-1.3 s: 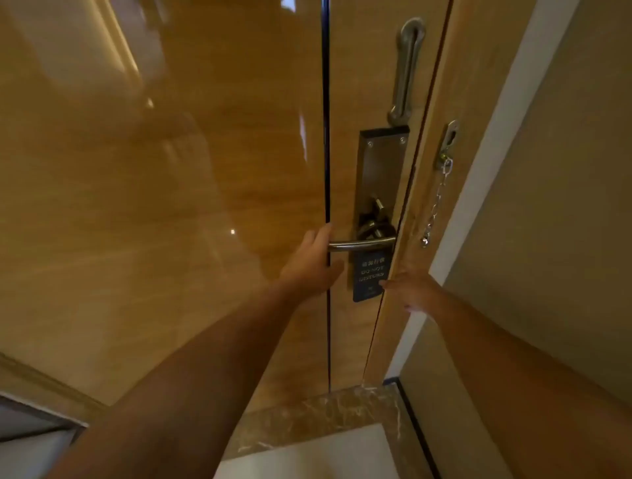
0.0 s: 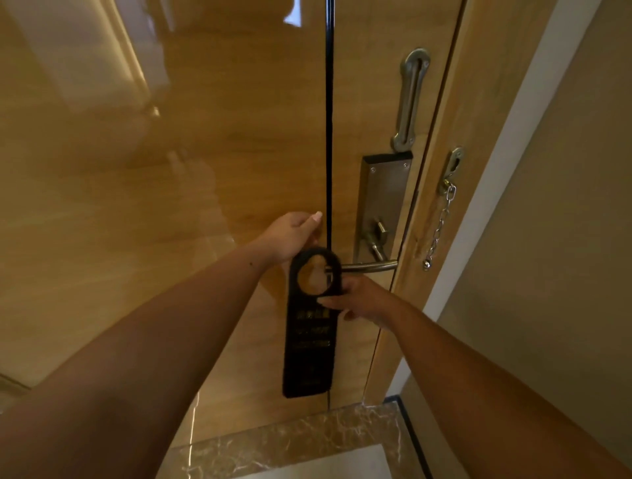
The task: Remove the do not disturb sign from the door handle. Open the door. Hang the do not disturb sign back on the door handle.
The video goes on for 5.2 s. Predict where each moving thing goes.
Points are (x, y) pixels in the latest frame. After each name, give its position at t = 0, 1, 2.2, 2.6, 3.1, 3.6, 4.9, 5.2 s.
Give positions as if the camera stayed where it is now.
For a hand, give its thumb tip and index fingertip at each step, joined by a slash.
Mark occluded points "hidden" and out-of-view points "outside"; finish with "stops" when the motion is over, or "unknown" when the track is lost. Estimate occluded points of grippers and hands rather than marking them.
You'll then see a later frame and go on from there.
dark do not disturb sign: (311, 324) (451, 303) (542, 375) outside hidden hidden hidden hidden
wooden door with metal lever handle: (227, 217) (267, 222) (215, 305) outside hidden hidden hidden hidden
left hand: (320, 210)/(321, 233) (387, 248)/(380, 268) (441, 421)/(402, 429) outside unknown
right hand: (320, 300)/(317, 295) (450, 269)/(448, 272) (552, 318)/(530, 319) outside unknown

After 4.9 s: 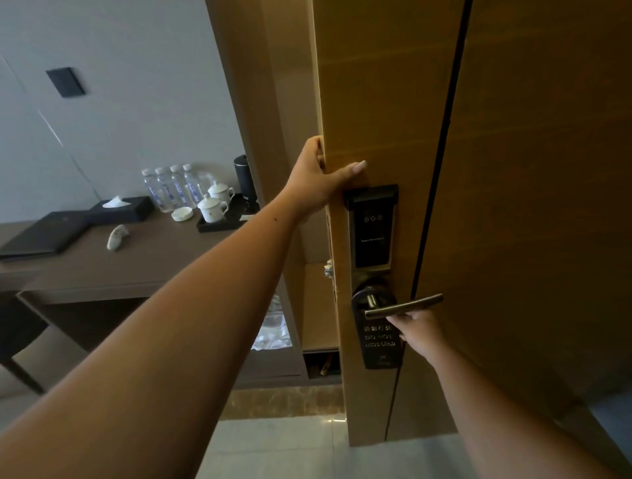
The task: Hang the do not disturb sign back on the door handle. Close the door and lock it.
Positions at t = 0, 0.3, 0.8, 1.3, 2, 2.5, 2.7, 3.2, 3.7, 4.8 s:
dark do not disturb sign: (378, 331) (366, 356) (366, 356) (366, 356) hidden hidden hidden hidden hidden hidden
wooden door with metal lever handle: (464, 227) (470, 231) (469, 249) (475, 354) outside outside hidden hidden hidden hidden
left hand: (363, 165)/(338, 141) (363, 167)/(338, 145) (376, 192)/(349, 165) (412, 267)/(412, 301) outside outside unknown
right hand: (383, 315)/(385, 317) (409, 318)/(409, 318) (465, 346)/(483, 311) (564, 449)/(554, 412) outside unknown

